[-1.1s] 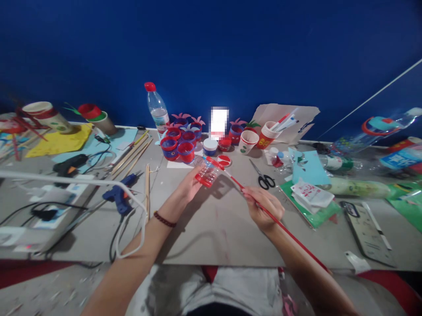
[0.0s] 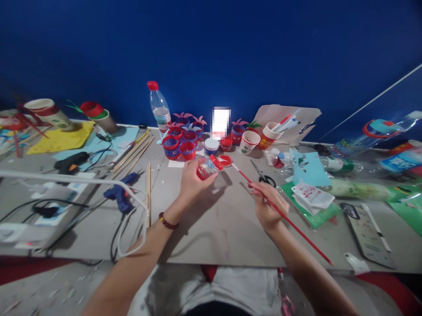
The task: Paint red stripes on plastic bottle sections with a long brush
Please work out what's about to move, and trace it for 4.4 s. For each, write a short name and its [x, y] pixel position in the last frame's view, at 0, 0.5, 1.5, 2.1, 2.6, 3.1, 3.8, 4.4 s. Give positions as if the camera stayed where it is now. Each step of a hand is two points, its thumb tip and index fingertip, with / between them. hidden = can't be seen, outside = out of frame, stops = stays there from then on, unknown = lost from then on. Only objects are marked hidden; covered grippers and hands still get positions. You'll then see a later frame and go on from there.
clear plastic bottle section with red stripes: [209, 168] [221, 174] [219, 173] [214, 172] [208, 167] [205, 171] [209, 184] [211, 188]
long red paintbrush: [282, 213] [285, 217] [284, 219] [279, 219] [280, 218] [285, 209] [278, 195] [268, 186]
left hand: [216, 173]/[206, 161] [214, 180]/[224, 174] [216, 179]/[223, 173] [214, 177]/[215, 166] [209, 165]/[204, 164] [196, 161]/[211, 166] [198, 176]/[216, 179] [200, 176]/[218, 181]
right hand: [255, 190]/[251, 188] [256, 192]/[252, 188] [254, 194]/[247, 193] [248, 196]/[242, 195] [255, 196]/[248, 191] [262, 192]/[255, 186] [261, 186]/[256, 184] [258, 181]/[254, 182]

